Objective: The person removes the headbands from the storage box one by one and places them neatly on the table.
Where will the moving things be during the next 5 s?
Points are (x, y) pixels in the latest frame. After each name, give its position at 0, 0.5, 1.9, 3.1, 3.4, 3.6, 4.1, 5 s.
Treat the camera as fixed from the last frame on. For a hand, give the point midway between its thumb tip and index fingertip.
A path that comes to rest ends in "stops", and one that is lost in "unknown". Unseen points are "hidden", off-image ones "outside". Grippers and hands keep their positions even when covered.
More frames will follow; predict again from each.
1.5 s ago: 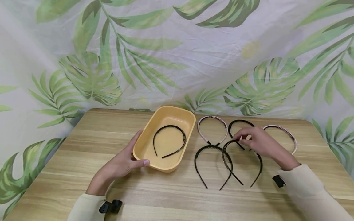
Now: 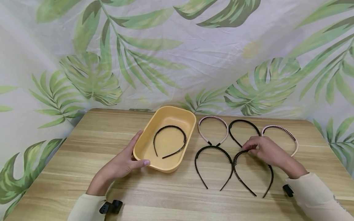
right hand: (237, 150) (237, 150) (218, 137) (189, 128) (180, 127) (176, 126) (169, 126) (164, 124)

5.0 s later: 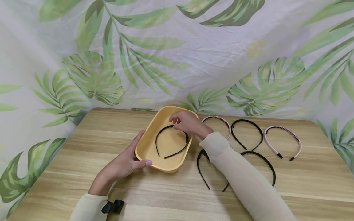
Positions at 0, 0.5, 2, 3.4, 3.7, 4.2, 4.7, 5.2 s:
black headband with blue-white pattern: (172, 141) (172, 141) (172, 141) (170, 140) (170, 140) (168, 137) (170, 133) (178, 129)
right hand: (166, 124) (165, 125) (168, 125) (166, 125) (166, 124) (165, 120) (166, 117) (175, 113)

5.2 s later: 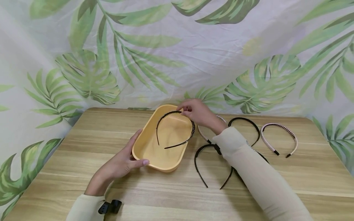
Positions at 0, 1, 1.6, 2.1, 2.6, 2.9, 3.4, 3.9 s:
black headband with blue-white pattern: (175, 128) (215, 135) (245, 151) (266, 161) (287, 171) (296, 176) stops
right hand: (172, 112) (209, 118) (235, 131) (250, 141) (268, 148) (276, 152) (278, 155) (277, 156)

